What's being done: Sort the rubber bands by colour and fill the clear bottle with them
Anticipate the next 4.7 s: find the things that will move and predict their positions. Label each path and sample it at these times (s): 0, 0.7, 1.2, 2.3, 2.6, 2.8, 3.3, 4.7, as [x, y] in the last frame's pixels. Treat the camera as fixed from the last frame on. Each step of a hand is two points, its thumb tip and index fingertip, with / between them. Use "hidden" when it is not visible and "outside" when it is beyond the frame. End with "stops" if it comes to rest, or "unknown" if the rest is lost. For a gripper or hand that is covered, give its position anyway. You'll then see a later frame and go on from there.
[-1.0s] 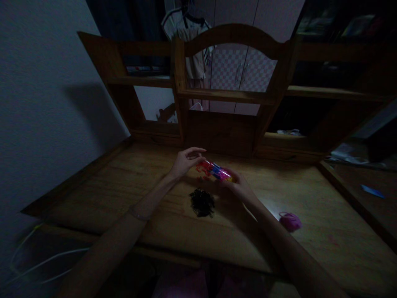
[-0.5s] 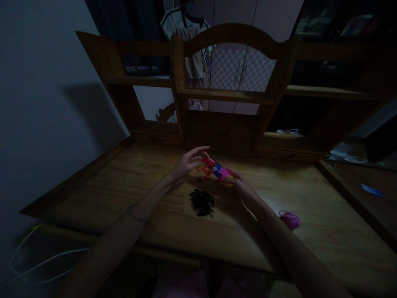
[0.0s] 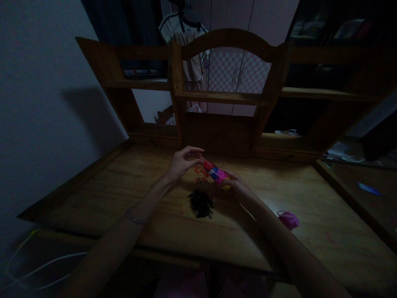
clear bottle with coloured bands: [216, 174] [216, 172] [216, 173] [226, 166] [225, 166] [225, 166] [226, 166] [229, 167]
bunch of red rubber bands: [201, 173] [201, 173] [201, 173] [208, 172] stops
left hand: [204, 162]/[203, 151] [198, 155]/[209, 153] [202, 160]/[213, 158] [203, 181]/[204, 181] [203, 179]/[203, 180] [204, 178]/[203, 180] [205, 184]/[205, 183] [198, 177]/[202, 167]
right hand: [221, 184]/[215, 171] [221, 183]/[216, 170] [222, 183]/[216, 169] [230, 178]/[224, 164] [230, 178]/[224, 164] [230, 178]/[225, 164] [232, 177]/[227, 164] [235, 175]/[231, 165]

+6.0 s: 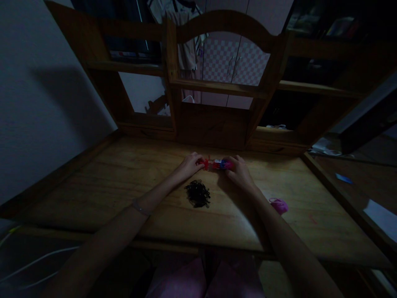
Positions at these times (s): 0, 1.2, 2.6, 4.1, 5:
left hand: [205, 165]/[205, 164] [208, 158]/[207, 156] [204, 152]/[210, 158] [205, 164]/[208, 157] [203, 169]/[206, 171]

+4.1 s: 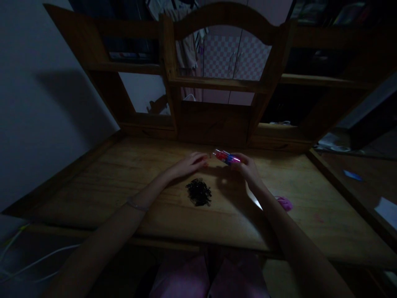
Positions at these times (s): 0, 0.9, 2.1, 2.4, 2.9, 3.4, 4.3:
clear bottle with coloured bands: [228, 158] [224, 164] [223, 163] [219, 163] [222, 161] [220, 161] [227, 160]
left hand: [206, 163]/[209, 155] [204, 167]/[207, 169] [206, 160]/[210, 157] [206, 159]/[204, 154] [208, 156]/[209, 155] [209, 157]/[205, 153] [205, 164]/[207, 162]
right hand: [234, 165]/[229, 155] [231, 169]/[225, 160] [229, 169]/[224, 159] [227, 170]/[221, 160] [229, 167]/[224, 156] [228, 168]/[222, 157] [233, 166]/[228, 156]

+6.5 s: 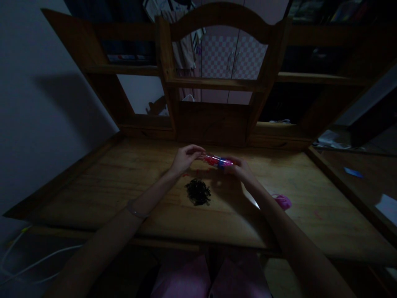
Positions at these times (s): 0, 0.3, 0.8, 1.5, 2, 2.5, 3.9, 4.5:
clear bottle with coloured bands: [219, 162] [219, 161] [232, 149] [237, 148] [238, 146] [236, 146] [222, 161] [229, 155]
bunch of red rubber bands: [205, 158] [196, 173] [205, 159] [222, 164] [220, 163] [213, 154] [206, 157] [208, 154]
left hand: [204, 153]/[204, 152] [203, 153]/[204, 150] [204, 160]/[209, 158] [222, 166]/[223, 162] [219, 167]/[220, 166] [214, 157]/[212, 157] [210, 158]/[208, 156] [206, 154]/[207, 152]
right hand: [226, 169]/[220, 160] [227, 168]/[220, 160] [239, 159]/[234, 149] [243, 156]/[238, 147] [244, 156]/[239, 147] [243, 156]/[238, 146] [229, 165]/[223, 155] [235, 162]/[230, 151]

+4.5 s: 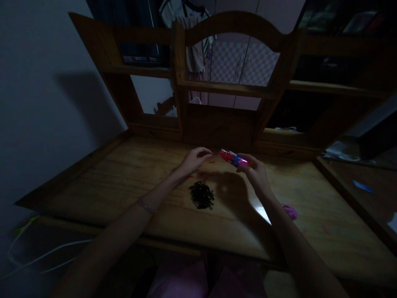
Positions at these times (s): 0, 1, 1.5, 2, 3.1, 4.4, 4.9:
bunch of red rubber bands: [214, 157] [213, 169] [214, 171] [214, 172] [214, 158] [216, 156] [203, 177]
left hand: [212, 157]/[213, 155] [217, 172]/[217, 169] [213, 168]/[216, 169] [217, 173]/[220, 175] [219, 161]/[214, 153] [216, 155]/[220, 158] [215, 154]/[221, 164]

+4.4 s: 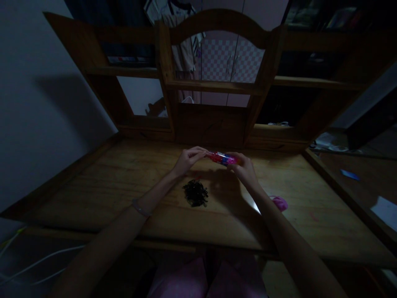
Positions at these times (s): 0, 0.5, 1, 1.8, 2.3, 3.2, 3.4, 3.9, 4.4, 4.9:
bunch of red rubber bands: [208, 154] [196, 175] [196, 175] [197, 172] [182, 167] [187, 172] [189, 169] [196, 157] [205, 157] hidden
left hand: [207, 153]/[211, 156] [206, 152]/[213, 161] [211, 158]/[212, 159] [198, 177]/[200, 175] [180, 169]/[186, 167] [182, 177]/[189, 175] [188, 173]/[194, 170] [199, 157]/[199, 152] [206, 157]/[205, 152] [207, 158]/[213, 152]

